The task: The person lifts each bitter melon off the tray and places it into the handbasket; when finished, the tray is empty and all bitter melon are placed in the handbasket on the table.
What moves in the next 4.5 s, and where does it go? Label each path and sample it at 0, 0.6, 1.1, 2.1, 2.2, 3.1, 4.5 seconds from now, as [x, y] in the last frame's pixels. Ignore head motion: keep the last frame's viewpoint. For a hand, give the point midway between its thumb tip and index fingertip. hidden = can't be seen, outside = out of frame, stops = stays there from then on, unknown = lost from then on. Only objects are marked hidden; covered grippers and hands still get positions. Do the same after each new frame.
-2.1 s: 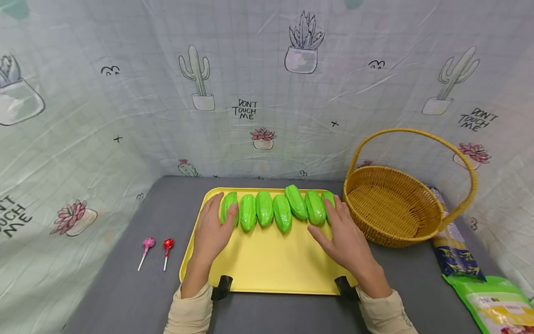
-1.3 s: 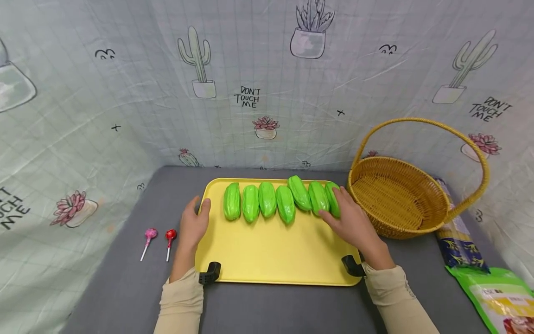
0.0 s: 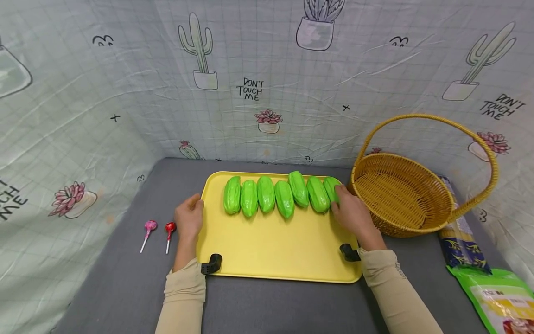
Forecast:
green bitter melon: [333, 190] [333, 191] [334, 185] [373, 181] [376, 180] [398, 189] [401, 195]
right hand: [334, 193] [333, 194] [336, 190] [375, 184] [378, 183] [398, 188] [402, 195]

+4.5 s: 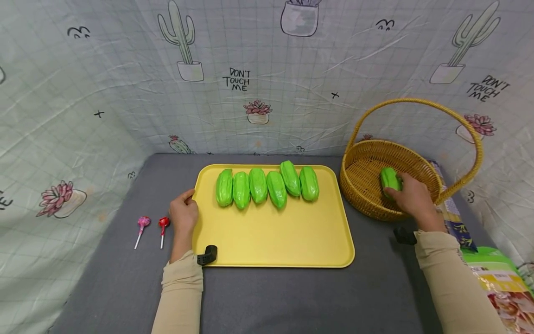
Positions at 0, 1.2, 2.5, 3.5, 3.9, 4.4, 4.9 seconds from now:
green bitter melon: [310, 184] [310, 184] [310, 184] [308, 182] [310, 179] [312, 173] [322, 170]
right hand: [392, 182] [375, 163] [310, 180] [307, 182] [309, 180] [311, 177] [321, 174]

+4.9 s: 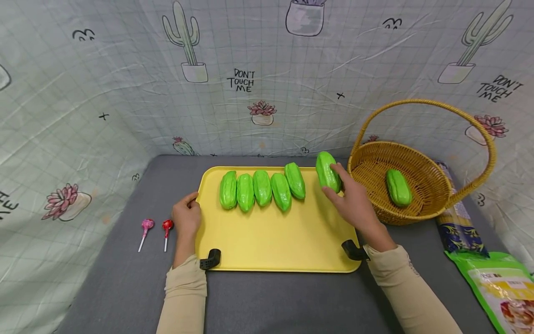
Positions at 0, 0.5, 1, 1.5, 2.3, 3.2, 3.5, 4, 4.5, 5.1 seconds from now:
green bitter melon: [328, 173] [343, 172] [360, 171] [375, 171] [385, 177] [384, 182] stops
right hand: [327, 176] [343, 175] [361, 174] [376, 172] [385, 176] [384, 181] [385, 182] [387, 180] [387, 177] [383, 168]

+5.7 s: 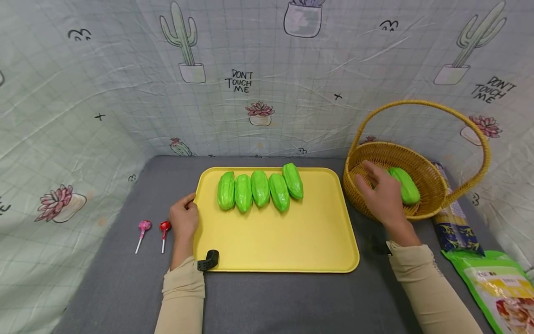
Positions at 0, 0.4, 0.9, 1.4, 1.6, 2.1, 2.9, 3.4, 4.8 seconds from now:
green bitter melon: [293, 181] [293, 181] [293, 181] [293, 181] [293, 181] [292, 180] [293, 179] [293, 179] [305, 173]
right hand: [358, 169] [341, 172] [323, 178] [307, 180] [302, 179] [296, 180] [294, 180] [294, 181] [307, 175]

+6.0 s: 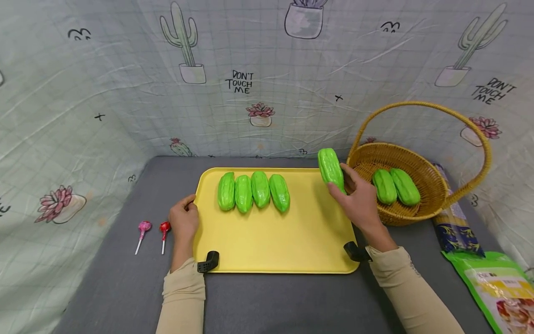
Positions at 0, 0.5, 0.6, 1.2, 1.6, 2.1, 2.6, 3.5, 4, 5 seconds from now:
green bitter melon: [330, 170] [343, 169] [346, 169] [357, 168] [363, 169] [365, 170] [366, 175] [372, 181] stops
right hand: [334, 173] [346, 173] [348, 173] [361, 170] [367, 171] [368, 172] [368, 175] [375, 179] [374, 180] [372, 174]

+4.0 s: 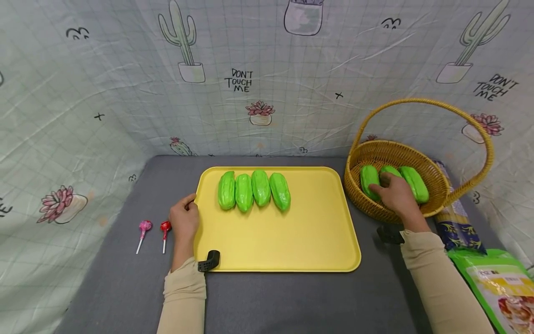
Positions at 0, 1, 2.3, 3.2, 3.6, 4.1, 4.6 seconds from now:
right hand: [375, 178] [372, 172] [343, 172] [309, 181] [295, 185] [282, 190] [276, 192]

